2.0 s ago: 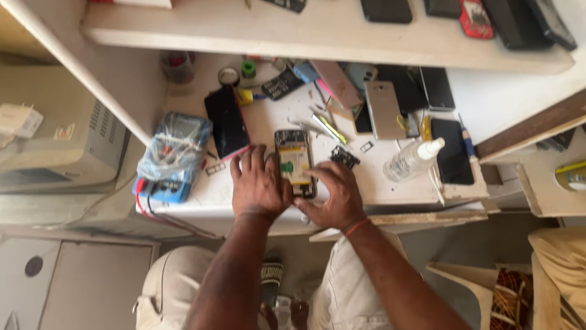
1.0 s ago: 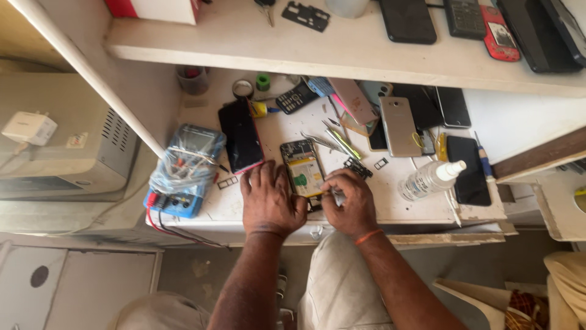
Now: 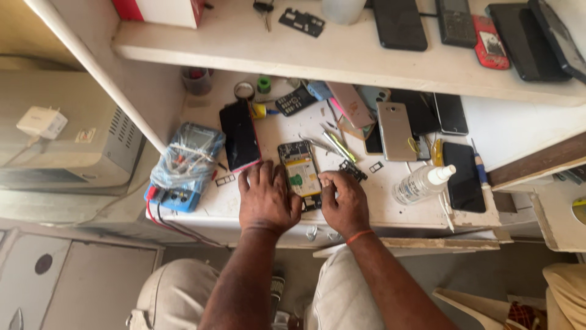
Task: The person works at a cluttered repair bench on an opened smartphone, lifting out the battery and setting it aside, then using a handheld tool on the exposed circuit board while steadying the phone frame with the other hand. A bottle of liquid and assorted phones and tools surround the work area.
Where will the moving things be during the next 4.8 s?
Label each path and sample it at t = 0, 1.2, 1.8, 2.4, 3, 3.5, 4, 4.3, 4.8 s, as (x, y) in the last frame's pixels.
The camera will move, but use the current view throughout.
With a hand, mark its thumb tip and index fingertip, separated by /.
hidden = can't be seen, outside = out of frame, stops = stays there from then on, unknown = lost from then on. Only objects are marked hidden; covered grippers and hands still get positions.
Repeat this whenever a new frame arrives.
opened smartphone frame: (301, 175) (303, 167) (302, 164) (302, 162) (300, 160) stops
left hand: (294, 196)/(279, 167) (294, 186)/(280, 157) (299, 177)/(278, 153) (291, 175)/(283, 146) (294, 171)/(287, 147) (294, 170)/(285, 146) (293, 173)/(284, 148) stops
right hand: (327, 181)/(322, 176) (311, 161)/(313, 151) (310, 159)/(322, 152) (307, 150)/(313, 147) (317, 143)/(313, 145) (308, 137)/(301, 140) (339, 111)/(332, 107) (331, 136)/(329, 133) (343, 127)/(343, 126)

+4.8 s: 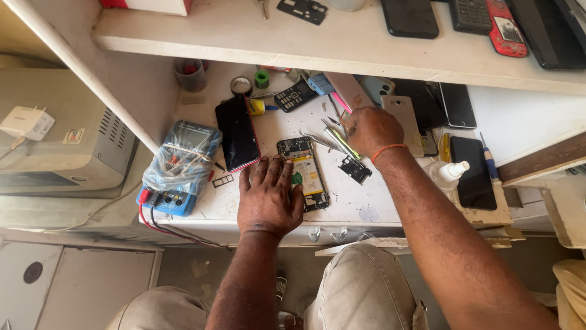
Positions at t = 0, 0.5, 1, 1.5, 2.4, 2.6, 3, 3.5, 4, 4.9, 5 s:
right hand: (351, 133)/(351, 131) (344, 128)/(334, 125) (339, 129)/(336, 126) (337, 127)/(341, 120) (328, 152)/(321, 150) (327, 152)/(320, 149) (325, 153)/(318, 150) stops

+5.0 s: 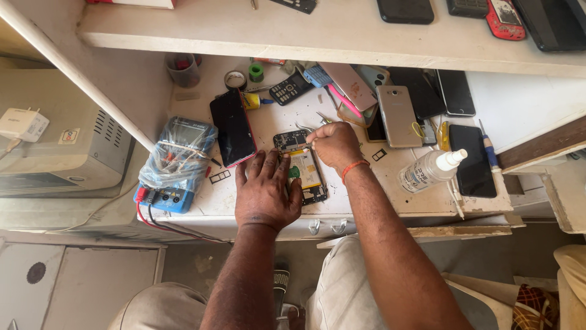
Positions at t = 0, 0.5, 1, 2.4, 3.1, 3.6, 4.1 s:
thin metal pry tool: (309, 144) (334, 140) hidden hidden hidden hidden hidden
right hand: (316, 142)/(310, 140) (327, 140)/(325, 135) (326, 165)/(319, 163) (349, 153)/(323, 174) (311, 195)/(309, 177) (311, 194)/(306, 181) (320, 172)/(322, 164)

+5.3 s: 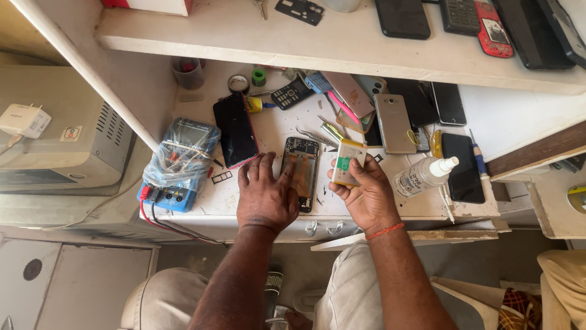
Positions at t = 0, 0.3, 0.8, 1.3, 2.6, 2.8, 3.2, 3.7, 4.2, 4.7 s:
opened smartphone frame: (299, 174) (298, 174) (297, 174) (295, 172) (292, 169) (293, 168) (292, 168) (292, 166) (294, 162) (320, 138)
white and yellow phone battery: (349, 163) (352, 164) (350, 168) (348, 166) (336, 192) (334, 187) (326, 179) (314, 172) stops
left hand: (290, 191)/(291, 162) (290, 191)/(292, 168) (290, 191)/(290, 173) (287, 189)/(278, 161) (285, 187)/(277, 157) (286, 186)/(277, 156) (284, 186)/(277, 156) (282, 179)/(268, 161) (281, 174)/(270, 167) (283, 168)/(268, 153)
right hand: (357, 162)/(350, 156) (358, 162)/(352, 154) (357, 161)/(352, 156) (356, 164)/(350, 157) (341, 184)/(344, 176) (361, 174)/(362, 169) (321, 195)/(326, 184) (308, 194)/(310, 194) (303, 184)/(308, 184) (331, 162)/(340, 148)

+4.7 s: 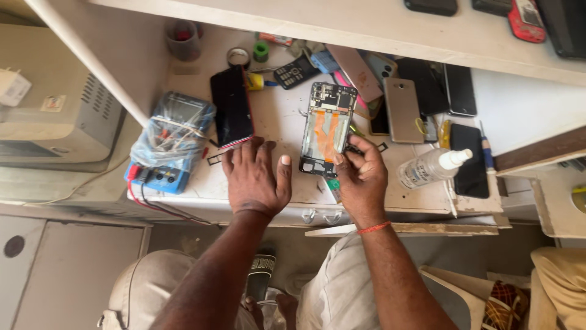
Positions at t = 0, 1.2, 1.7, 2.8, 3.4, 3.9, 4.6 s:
opened smartphone frame: (327, 130) (305, 155) (300, 151) (301, 154) (305, 151) (301, 153) (294, 155)
left hand: (287, 161)/(271, 143) (288, 169)/(277, 156) (284, 167)/(272, 155) (284, 167)/(272, 156) (277, 163)/(273, 142) (277, 160)/(274, 152) (275, 158)/(270, 159)
right hand: (337, 156)/(348, 142) (299, 156)/(300, 154) (303, 156)/(301, 154) (289, 149)/(300, 140) (319, 146)/(312, 131) (317, 145)/(309, 129) (309, 148)/(314, 141)

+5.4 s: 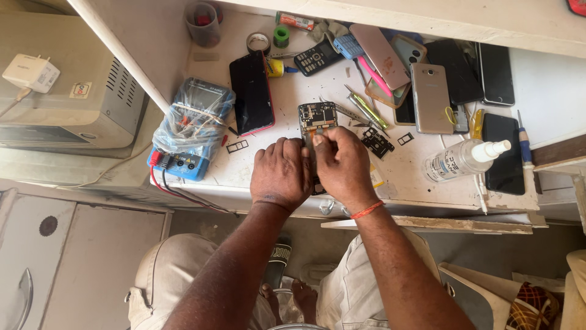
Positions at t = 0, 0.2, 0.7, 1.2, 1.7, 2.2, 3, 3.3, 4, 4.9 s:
left hand: (305, 152)/(298, 149) (304, 150)/(296, 152) (304, 150)/(294, 151) (306, 152)/(296, 152) (308, 152)/(296, 153) (307, 152)/(296, 152) (308, 155)/(297, 154) (305, 153)/(296, 154) (317, 162)/(296, 154) (314, 156)/(293, 157)
right hand: (317, 137)/(322, 144) (326, 140)/(330, 145) (366, 131)/(365, 138) (355, 129)/(359, 133) (316, 143)/(346, 125) (327, 158)/(347, 118) (313, 138)/(336, 138) (319, 157)/(339, 129) (330, 173)/(339, 129) (327, 166)/(338, 127)

